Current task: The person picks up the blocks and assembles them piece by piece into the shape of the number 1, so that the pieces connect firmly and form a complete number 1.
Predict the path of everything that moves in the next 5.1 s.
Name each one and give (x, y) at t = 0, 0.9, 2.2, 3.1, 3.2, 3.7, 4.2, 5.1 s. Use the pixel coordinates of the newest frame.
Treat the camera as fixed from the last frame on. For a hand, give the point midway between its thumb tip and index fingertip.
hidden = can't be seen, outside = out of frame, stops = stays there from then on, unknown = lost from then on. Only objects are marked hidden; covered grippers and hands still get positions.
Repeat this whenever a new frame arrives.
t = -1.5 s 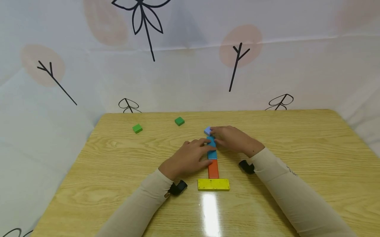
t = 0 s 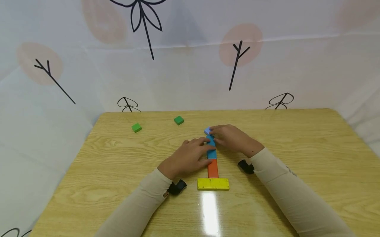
dark green square block: (179, 120) (179, 120) (180, 119) (182, 123) (183, 124) (189, 128) (196, 130) (201, 133)
left hand: (220, 155) (202, 137) (189, 127) (190, 130) (191, 130) (196, 133) (202, 138) (206, 140)

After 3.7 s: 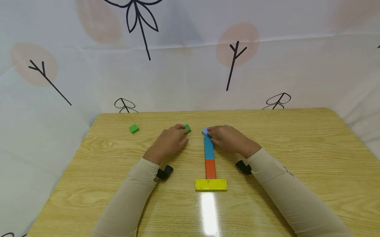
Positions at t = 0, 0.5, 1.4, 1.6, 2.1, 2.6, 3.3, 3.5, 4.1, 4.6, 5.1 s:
dark green square block: (186, 128) (194, 131) (198, 134) stops
left hand: (194, 134) (200, 138) (204, 141) stops

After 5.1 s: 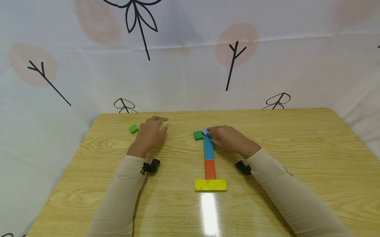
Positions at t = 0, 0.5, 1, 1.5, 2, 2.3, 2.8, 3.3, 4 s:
light green square block: (134, 129) (134, 129) (134, 129) (134, 129) (134, 127) (135, 127) (140, 129) (154, 132) (175, 138)
left hand: (173, 124) (158, 118) (145, 120) (139, 123) (139, 126) (140, 127) (146, 128) (162, 131) (183, 139)

